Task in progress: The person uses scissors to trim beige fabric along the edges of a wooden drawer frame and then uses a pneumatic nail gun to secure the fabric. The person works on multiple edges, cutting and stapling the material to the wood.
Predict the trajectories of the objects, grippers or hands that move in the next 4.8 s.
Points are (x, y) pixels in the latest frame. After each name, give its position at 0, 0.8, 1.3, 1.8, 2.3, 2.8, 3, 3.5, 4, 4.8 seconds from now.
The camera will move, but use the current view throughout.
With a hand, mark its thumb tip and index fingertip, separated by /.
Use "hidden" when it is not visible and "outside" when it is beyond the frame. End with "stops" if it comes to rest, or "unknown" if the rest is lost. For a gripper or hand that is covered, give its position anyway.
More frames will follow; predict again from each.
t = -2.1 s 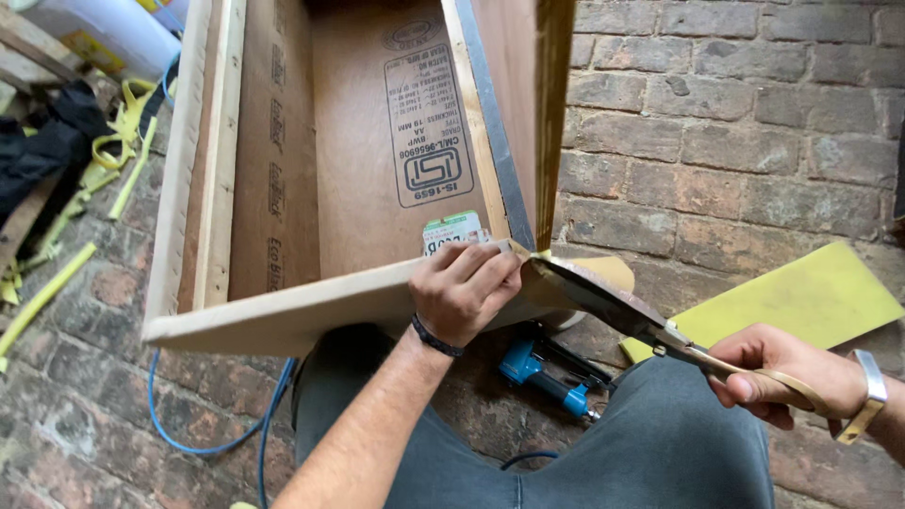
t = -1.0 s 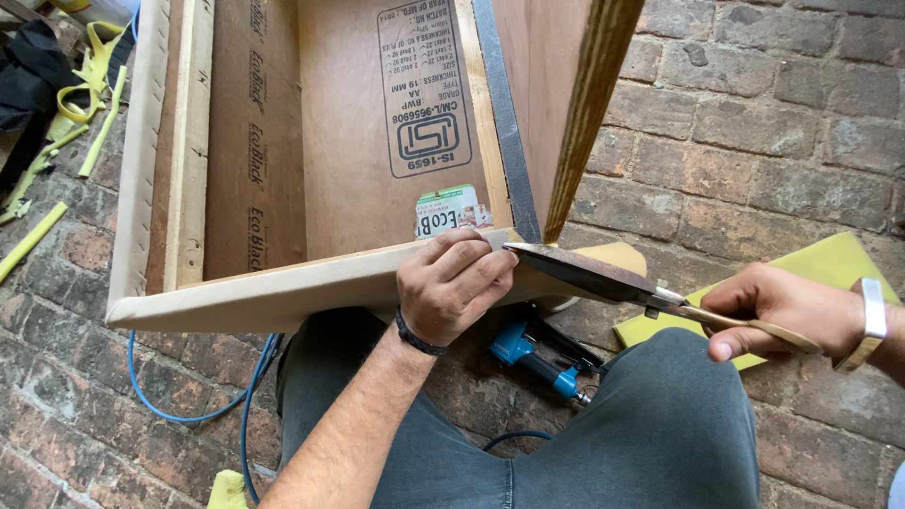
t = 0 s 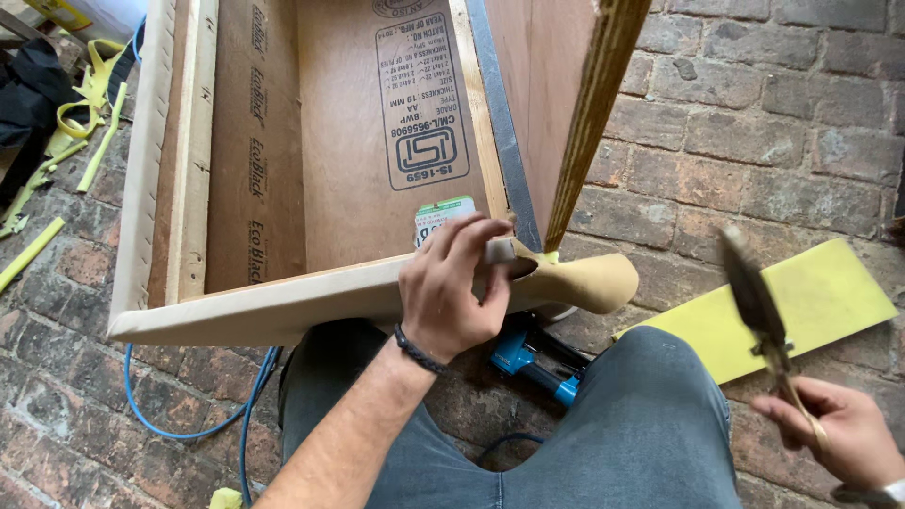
large brass-handled scissors: (772, 351) hidden hidden (652, 319) stops
blue pneumatic nail gun: (534, 363) (534, 363) (534, 363) (534, 363) (549, 365) (689, 378) (685, 360) (664, 365) (644, 359) (627, 344)
beige upholstery fabric: (537, 283) (543, 281) (528, 280) (511, 271) (510, 278) (527, 273) (525, 275) stops
left hand: (498, 268)/(499, 238) (536, 231)/(524, 217) (530, 223)/(516, 215) (535, 224)/(508, 189) (547, 227)/(509, 204) (570, 232)/(537, 223) (582, 238)/(549, 232) (585, 238)/(559, 234) (568, 198)/(549, 203) (563, 181)/(549, 191)
right hand: (756, 398)/(769, 410) (633, 292)/(644, 250) (588, 241)/(588, 234) (545, 352)/(558, 346) (554, 376)/(570, 348) (621, 414)/(646, 390) (597, 357)/(622, 345) (586, 355)/(599, 361) (564, 337)/(579, 320) (564, 325)/(576, 313)

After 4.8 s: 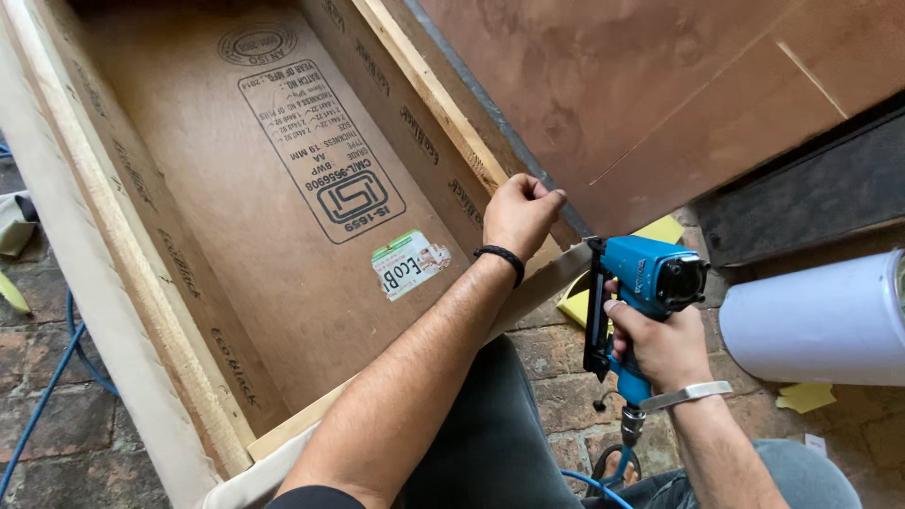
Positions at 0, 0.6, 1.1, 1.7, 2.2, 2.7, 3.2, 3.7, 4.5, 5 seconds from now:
blue pneumatic nail gun: (643, 304) (647, 297) (651, 285) (670, 293) (590, 339) (518, 376) (541, 385) stops
beige upholstery fabric: (549, 280) (549, 280) (549, 280) (549, 280) (553, 280) (538, 289) (581, 288) (532, 277) (554, 291) (555, 286)
left hand: (563, 193)/(548, 204) (562, 187)/(548, 197) (563, 186)/(548, 197) (569, 185)/(551, 195) (594, 233)/(558, 228) (591, 239)/(547, 236) (578, 276)/(550, 271) (569, 266)/(557, 266) (558, 267)/(547, 269) (567, 269)/(555, 268)
right hand: (613, 306)/(612, 294) (619, 308)/(618, 292) (624, 302)/(619, 287) (644, 320)/(649, 309) (574, 365)/(588, 350) (518, 375)/(521, 370) (616, 272)/(701, 179) (561, 221)/(534, 186) (626, 272)/(630, 258) (638, 248)/(639, 223)

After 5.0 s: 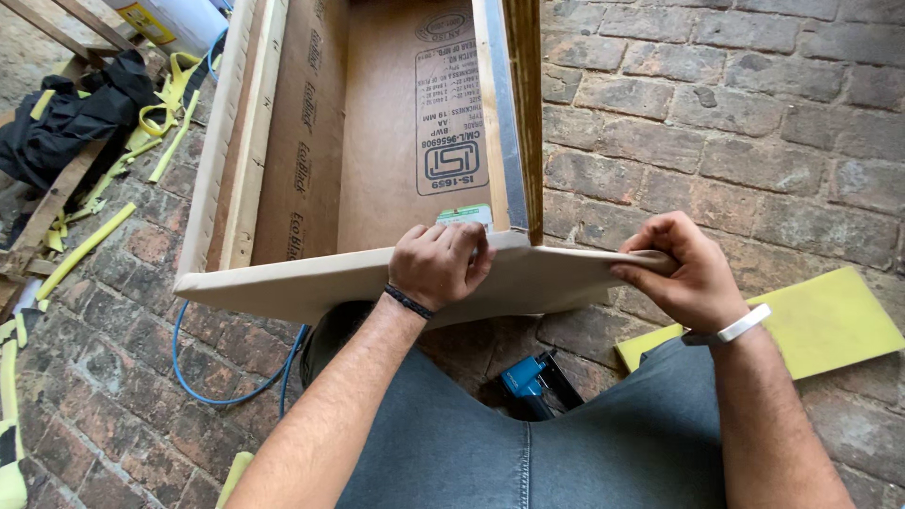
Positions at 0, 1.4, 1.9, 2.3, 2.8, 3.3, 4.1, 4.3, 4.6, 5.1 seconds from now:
large brass-handled scissors: (634, 324) (634, 324) (634, 324) (686, 340) (671, 339) (615, 338) (702, 317) (757, 275) hidden hidden
blue pneumatic nail gun: (537, 385) (537, 385) (537, 385) (537, 385) (537, 385) (553, 408) (622, 405) (784, 456) outside outside
beige upholstery fabric: (530, 277) (541, 278) (520, 278) (504, 271) (492, 273) stops
left hand: (491, 243)/(475, 236) (497, 263)/(467, 243) (498, 258)/(466, 241) (495, 241)/(459, 235) (564, 369)/(564, 356) (639, 343)/(630, 340) (689, 352)/(692, 339) (744, 360)/(745, 345) unknown
right hand: (615, 267)/(628, 240) (625, 247)/(634, 245) (687, 273)/(700, 256) (657, 383)/(712, 378) (654, 388)/(670, 378) (578, 435)/(595, 394) (648, 432)/(656, 428) (778, 497)/(816, 507) outside outside

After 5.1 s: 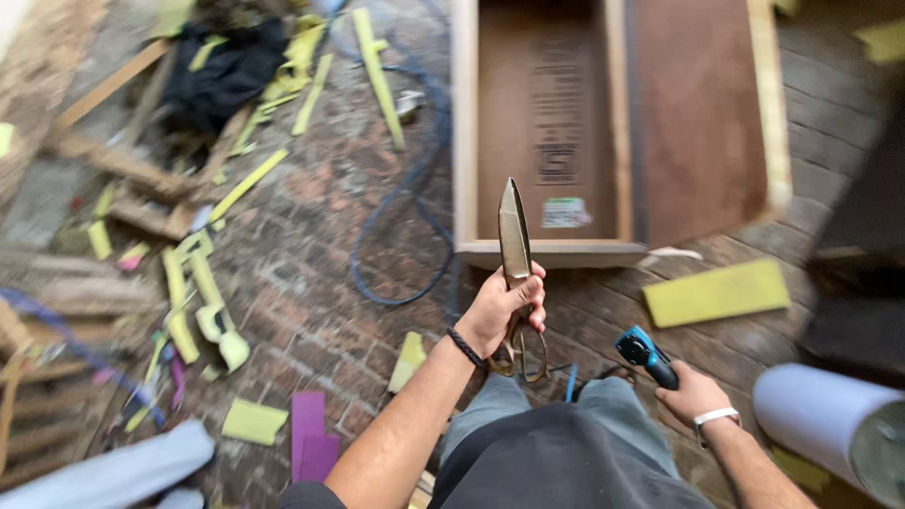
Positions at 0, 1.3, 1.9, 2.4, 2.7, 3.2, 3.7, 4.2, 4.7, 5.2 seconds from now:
large brass-handled scissors: (518, 283) (228, 203) (160, 167) (178, 112) (192, 120) (191, 125) (191, 118) (180, 64) (185, 78) (185, 78)
blue pneumatic nail gun: (646, 355) (403, 162) (269, 73) (179, 24) (180, 52) (181, 62) (196, 69) (198, 15) stops
left hand: (532, 280)/(540, 278) (226, 197)/(237, 187) (153, 151)/(167, 157) (190, 121)/(189, 123) (202, 128)/(195, 135) (199, 134)/(190, 140) (195, 130)/(183, 124) (206, 82)/(189, 61) (242, 92)/(232, 49) (298, 114)/(305, 90)
right hand: (658, 393)/(668, 374) (448, 196)/(459, 186) (320, 103)/(325, 87) (217, 41)/(200, 36) (216, 60)/(199, 63) (215, 65)/(198, 71) (227, 75)/(213, 77) (244, 87)/(239, 80) (292, 159)/(293, 152) (361, 251)/(370, 246)

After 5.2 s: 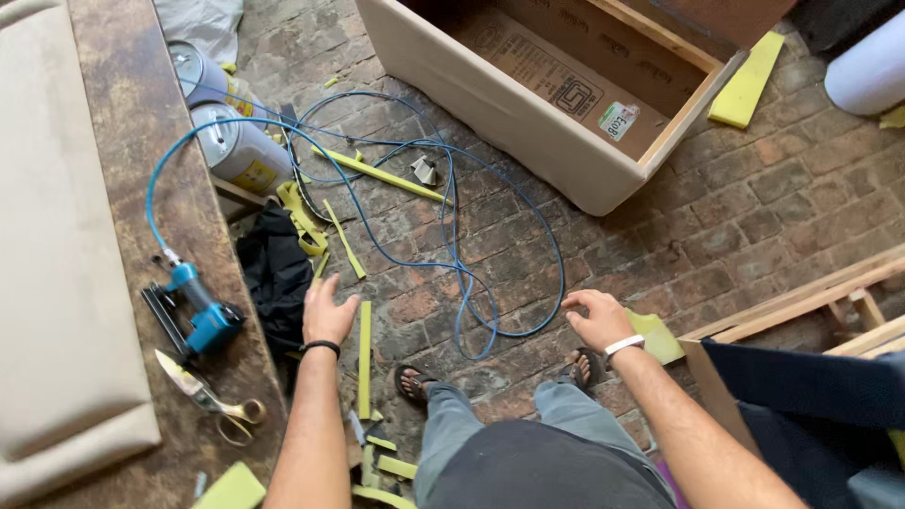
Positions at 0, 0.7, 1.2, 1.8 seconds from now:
wooden box frame with hinged lid: (559, 78) (559, 78) (559, 78) (556, 16)
beige upholstery fabric: (509, 120) (509, 120) (509, 120) (656, 112)
left hand: (355, 299)/(335, 277) (497, 263)/(494, 264) (608, 169)/(599, 171) (659, 113)/(653, 119)
right hand: (572, 317)/(570, 306) (691, 209)/(689, 198) (764, 55)/(767, 44) outside

